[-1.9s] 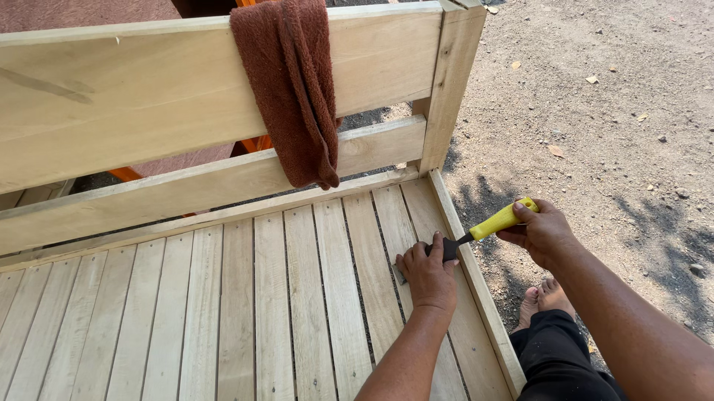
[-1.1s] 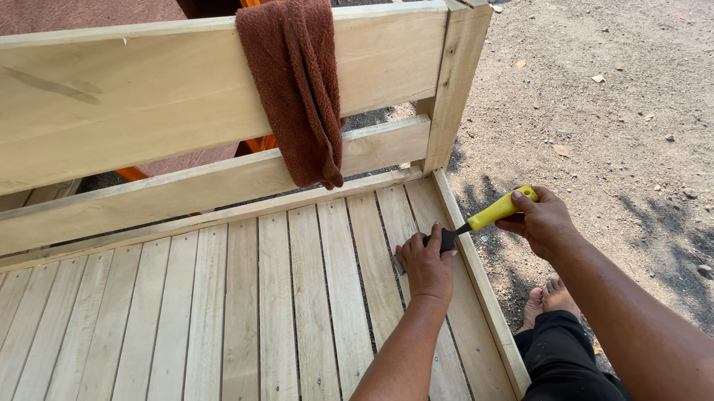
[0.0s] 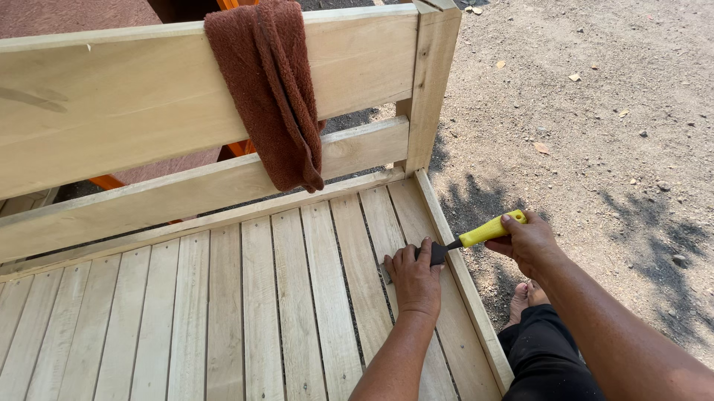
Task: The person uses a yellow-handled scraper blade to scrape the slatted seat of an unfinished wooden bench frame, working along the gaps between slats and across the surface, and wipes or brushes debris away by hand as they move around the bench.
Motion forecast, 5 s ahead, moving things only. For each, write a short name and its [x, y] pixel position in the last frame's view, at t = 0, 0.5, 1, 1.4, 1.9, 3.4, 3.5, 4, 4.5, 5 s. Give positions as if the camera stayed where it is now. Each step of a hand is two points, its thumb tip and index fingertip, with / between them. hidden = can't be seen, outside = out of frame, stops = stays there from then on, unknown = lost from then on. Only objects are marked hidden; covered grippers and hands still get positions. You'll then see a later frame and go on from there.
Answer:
yellow-handled scraper blade: [456, 244] [456, 251] [456, 255] [457, 257] [452, 248] [441, 274] [439, 276] [382, 295] [391, 293] [422, 312]
left hand: [443, 265]/[428, 239] [443, 273]/[429, 245] [442, 274]/[429, 247] [442, 276]/[431, 248] [435, 269]/[427, 240] [414, 276]/[416, 248] [403, 271]/[403, 248] [380, 275]/[367, 245] [388, 278]/[377, 253] [417, 293]/[391, 268]
right hand: [507, 216]/[520, 212] [508, 225]/[511, 224] [508, 233]/[511, 231] [510, 238]/[515, 234] [508, 233]/[507, 233] [464, 300]/[466, 276] [459, 303]/[468, 284] [393, 312]/[393, 301] [399, 299]/[397, 306] [435, 312]/[429, 319]

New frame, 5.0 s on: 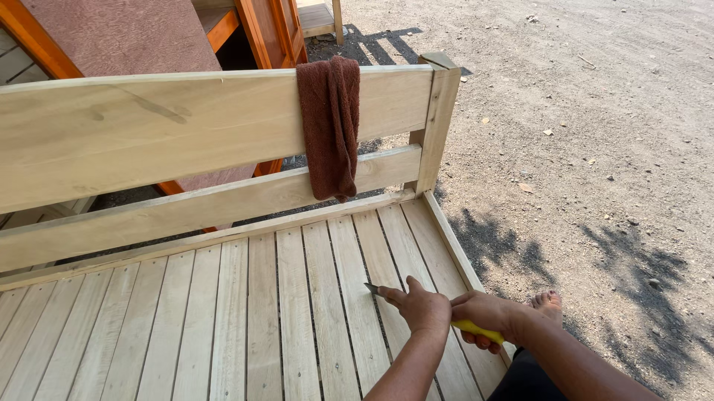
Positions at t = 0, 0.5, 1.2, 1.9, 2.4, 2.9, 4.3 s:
yellow-handled scraper blade: [433, 315] [394, 326] [390, 332] [390, 329] [385, 311] [391, 321] [382, 306]
left hand: [427, 298]/[403, 279] [398, 316]/[375, 288] [392, 330]/[376, 309] [393, 321]/[378, 301] [389, 308]/[375, 290] [394, 316]/[381, 297] [384, 298]/[370, 283]
right hand: [445, 312]/[439, 322] [411, 337]/[393, 348] [402, 341]/[388, 352] [399, 331]/[385, 345] [393, 316]/[380, 332] [397, 328]/[388, 347] [388, 308]/[378, 325]

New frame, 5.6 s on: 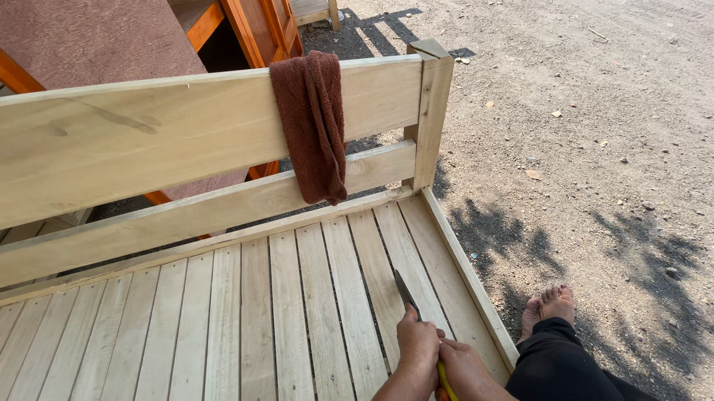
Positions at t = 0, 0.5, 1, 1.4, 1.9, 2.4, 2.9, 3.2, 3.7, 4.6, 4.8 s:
yellow-handled scraper blade: [423, 330] [429, 310] [432, 282] [429, 253] [430, 249] [430, 244] [430, 246] [438, 246] [426, 249] [403, 250] [401, 251]
left hand: [427, 331]/[408, 311] [433, 311]/[412, 288] [431, 286]/[421, 274] [412, 280]/[389, 251] [416, 285]/[390, 255] [414, 282]/[390, 252] [414, 283]/[390, 253] [414, 283]/[389, 253] [415, 283]/[390, 253] [408, 275]/[391, 250] [408, 283]/[391, 253]
right hand: [439, 345]/[429, 352] [445, 324]/[431, 327] [437, 310]/[446, 297] [431, 275]/[441, 256] [435, 275]/[441, 252] [434, 265]/[437, 242] [433, 267]/[438, 243] [443, 267]/[447, 245] [432, 268]/[433, 248] [406, 273]/[408, 249] [404, 273]/[407, 248]

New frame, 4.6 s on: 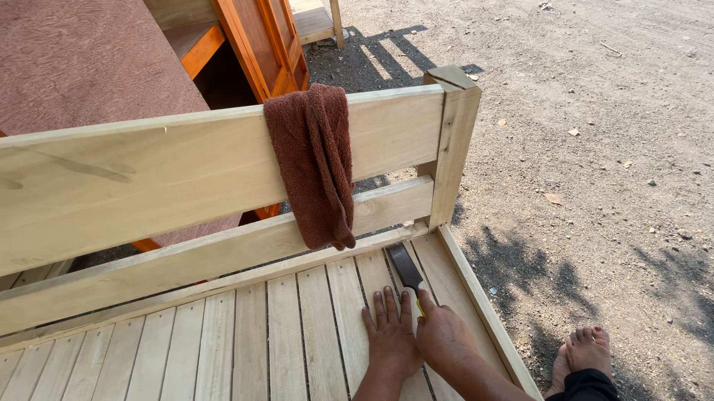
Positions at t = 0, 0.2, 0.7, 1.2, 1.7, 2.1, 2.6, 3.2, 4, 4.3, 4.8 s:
yellow-handled scraper blade: [417, 292] [415, 293] [413, 296] [410, 296] [404, 303] [403, 309] [401, 307] [398, 301] [398, 302] [387, 305] [384, 304]
left hand: [424, 321]/[403, 290] [424, 332]/[403, 293] [423, 332]/[404, 293] [422, 340]/[405, 294] [402, 332]/[385, 297] [393, 332]/[374, 300] [389, 329]/[375, 299] [397, 294]/[410, 309] [397, 301]/[405, 309] [387, 301]/[394, 309] [386, 303]/[396, 311]
right hand: [422, 320]/[423, 290] [419, 319]/[421, 289] [417, 323]/[421, 292] [416, 325]/[419, 292] [413, 332]/[414, 301] [407, 342]/[410, 309] [403, 337]/[411, 301] [413, 327]/[408, 312] [416, 334]/[409, 314] [404, 336]/[397, 313] [403, 337]/[399, 315]

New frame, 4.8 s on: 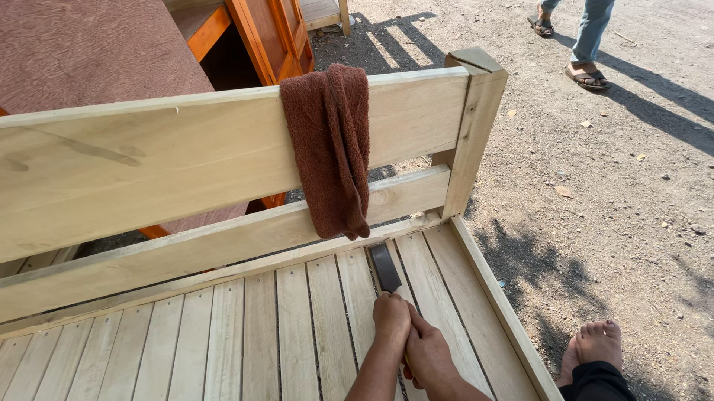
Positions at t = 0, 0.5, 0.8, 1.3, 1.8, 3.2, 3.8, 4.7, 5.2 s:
yellow-handled scraper blade: [393, 295] [391, 295] [390, 296] [390, 292] [395, 293] [376, 298] [374, 298] [363, 301] [362, 303]
left hand: [394, 294]/[403, 302] [393, 292]/[400, 300] [390, 293]/[399, 301] [392, 291]/[401, 298] [397, 293]/[404, 300] [377, 297]/[389, 307] [374, 295]/[381, 304] [365, 298]/[376, 308] [363, 300]/[374, 310]
right hand: [413, 329]/[407, 306] [410, 327]/[405, 304] [405, 329]/[400, 305] [409, 324]/[401, 304] [413, 327]/[407, 306] [391, 330]/[388, 309] [385, 330]/[381, 309] [376, 330]/[371, 310] [374, 333]/[369, 311]

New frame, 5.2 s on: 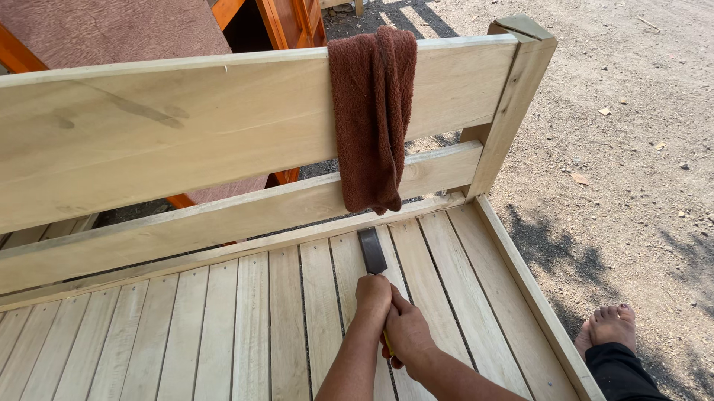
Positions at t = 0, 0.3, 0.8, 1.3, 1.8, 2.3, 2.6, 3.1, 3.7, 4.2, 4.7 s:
yellow-handled scraper blade: [379, 281] [380, 282] [379, 283] [375, 300] [370, 306] [369, 294] [369, 307] [368, 296] [370, 306] [370, 302] [368, 294]
left hand: [379, 279]/[390, 289] [379, 277]/[390, 288] [380, 283]/[383, 291] [371, 296]/[387, 299] [366, 301]/[379, 309] [367, 286]/[379, 296] [369, 298]/[379, 308] [367, 288]/[379, 297] [371, 296]/[380, 306] [367, 294]/[379, 305] [367, 281]/[377, 292]
right hand: [394, 308]/[388, 288] [395, 309]/[388, 288] [396, 312]/[383, 299] [390, 324]/[386, 309] [377, 343]/[384, 314] [381, 328]/[382, 305] [380, 342]/[383, 320] [379, 327]/[378, 315] [379, 339]/[383, 311] [376, 333]/[381, 302] [375, 317]/[376, 290]

